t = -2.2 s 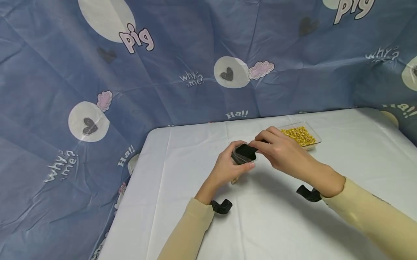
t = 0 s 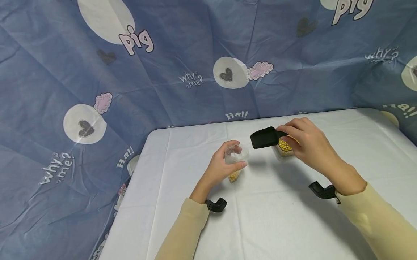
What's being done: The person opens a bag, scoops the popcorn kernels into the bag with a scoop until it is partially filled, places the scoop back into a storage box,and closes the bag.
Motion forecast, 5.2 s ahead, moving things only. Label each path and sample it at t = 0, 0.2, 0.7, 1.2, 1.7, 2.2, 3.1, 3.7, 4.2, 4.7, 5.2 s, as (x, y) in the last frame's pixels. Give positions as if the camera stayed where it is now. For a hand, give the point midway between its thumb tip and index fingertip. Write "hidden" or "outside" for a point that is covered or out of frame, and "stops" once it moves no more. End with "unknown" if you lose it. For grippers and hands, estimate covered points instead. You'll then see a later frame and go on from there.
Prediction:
black plastic scoop: (269, 136) (274, 136) (284, 139) (296, 137) (306, 136) (311, 134) (316, 131) (318, 132) (314, 134) (312, 136) (312, 137)
right hand: (276, 135) (281, 135) (290, 138) (302, 136) (312, 134) (315, 131) (324, 126) (324, 126) (318, 133) (315, 135) (313, 136)

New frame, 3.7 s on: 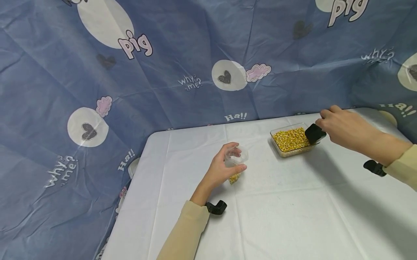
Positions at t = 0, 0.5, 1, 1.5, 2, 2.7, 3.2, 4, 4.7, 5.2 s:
black plastic scoop: (316, 132) (313, 135) (311, 136) stops
right hand: (323, 126) (317, 133) (313, 135) stops

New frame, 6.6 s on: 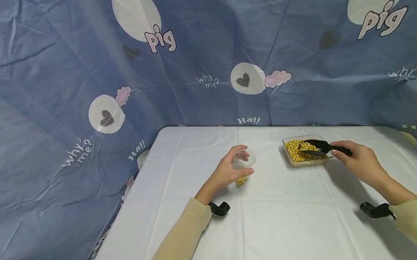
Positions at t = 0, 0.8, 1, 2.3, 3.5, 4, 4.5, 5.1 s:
black plastic scoop: (320, 147) (316, 145) (313, 146) (293, 147) (271, 152) (265, 153) (262, 155) (262, 156)
right hand: (326, 147) (321, 145) (319, 146) (298, 146) (277, 151) (271, 152) (267, 153) (267, 154)

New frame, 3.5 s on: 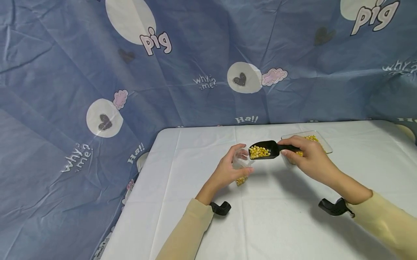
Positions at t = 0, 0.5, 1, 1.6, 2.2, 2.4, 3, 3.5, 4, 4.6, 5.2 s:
black plastic scoop: (270, 149) (263, 151) (260, 153) (261, 154) (258, 155) (256, 155) (253, 154) (255, 154) (261, 151) (275, 142) (291, 136)
right hand: (275, 149) (269, 150) (266, 151) (266, 152) (263, 153) (261, 152) (257, 150) (260, 151) (268, 149) (283, 142) (298, 138)

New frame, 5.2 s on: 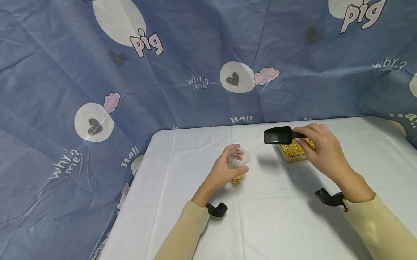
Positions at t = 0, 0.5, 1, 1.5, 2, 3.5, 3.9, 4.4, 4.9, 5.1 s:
black plastic scoop: (283, 135) (292, 134) (303, 137) (311, 137) (317, 136) (312, 136) (313, 137) (313, 138) stops
right hand: (290, 136) (298, 135) (308, 138) (317, 137) (322, 134) (318, 134) (317, 135) (314, 136) (314, 139) (315, 140)

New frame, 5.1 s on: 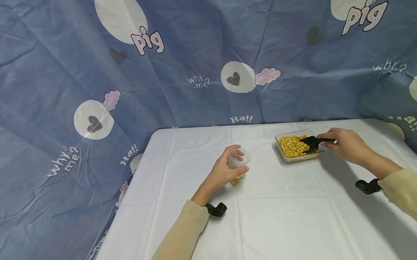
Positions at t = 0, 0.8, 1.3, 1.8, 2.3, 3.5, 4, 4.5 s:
black plastic scoop: (313, 142) (314, 144) (315, 144) (315, 144) (315, 142) (309, 138) (301, 137) (290, 135)
right hand: (314, 141) (315, 142) (318, 143) (319, 142) (321, 140) (314, 137) (305, 136) (295, 135)

